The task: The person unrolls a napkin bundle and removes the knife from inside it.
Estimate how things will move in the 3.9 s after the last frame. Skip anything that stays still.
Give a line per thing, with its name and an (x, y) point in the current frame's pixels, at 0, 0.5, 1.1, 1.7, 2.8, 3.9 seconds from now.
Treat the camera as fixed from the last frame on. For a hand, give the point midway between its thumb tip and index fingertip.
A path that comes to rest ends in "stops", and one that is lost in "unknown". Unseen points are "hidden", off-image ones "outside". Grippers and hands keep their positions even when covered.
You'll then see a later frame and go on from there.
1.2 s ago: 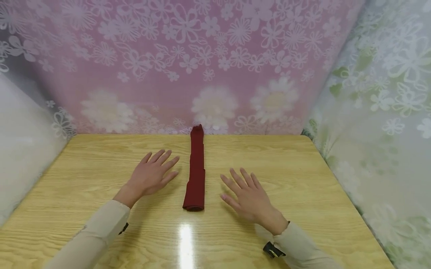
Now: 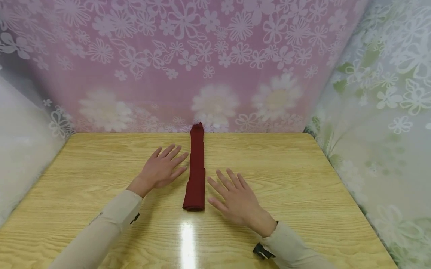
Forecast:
left hand: (191, 161) (196, 159) (201, 157) (205, 154) stops

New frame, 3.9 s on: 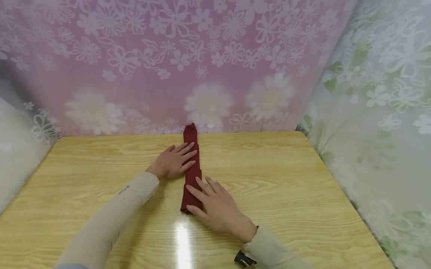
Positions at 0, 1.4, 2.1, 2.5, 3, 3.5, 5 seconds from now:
right hand: (192, 196) (188, 200) (191, 203) (191, 202) (191, 202) (191, 204) (218, 196)

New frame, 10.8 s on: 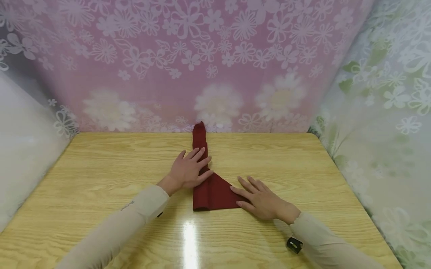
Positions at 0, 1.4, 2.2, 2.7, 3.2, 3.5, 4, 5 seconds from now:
dark red cloth napkin: (205, 181) (205, 182) (201, 182) (197, 183) stops
left hand: (216, 165) (211, 168) (200, 167) (195, 170) unknown

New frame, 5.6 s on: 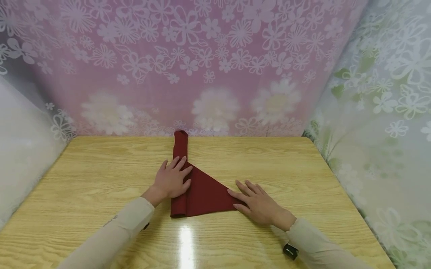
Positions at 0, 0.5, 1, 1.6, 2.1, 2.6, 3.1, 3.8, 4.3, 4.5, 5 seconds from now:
dark red cloth napkin: (194, 185) (193, 185) (193, 186) (192, 186) (190, 187) (184, 186) stops
left hand: (197, 173) (193, 173) (191, 175) (187, 175) (183, 174) (177, 174) stops

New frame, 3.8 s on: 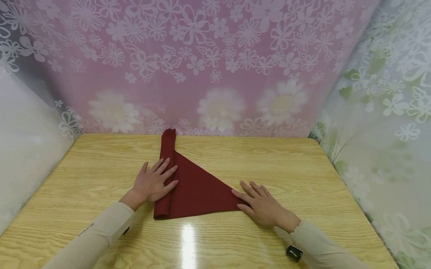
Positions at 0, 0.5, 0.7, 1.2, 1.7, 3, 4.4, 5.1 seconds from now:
dark red cloth napkin: (189, 185) (189, 186) (189, 186) (188, 185) (188, 185) (183, 185) (179, 185) (178, 185)
left hand: (181, 174) (181, 174) (182, 173) (183, 174) (179, 173) (165, 173) (160, 176) (158, 176)

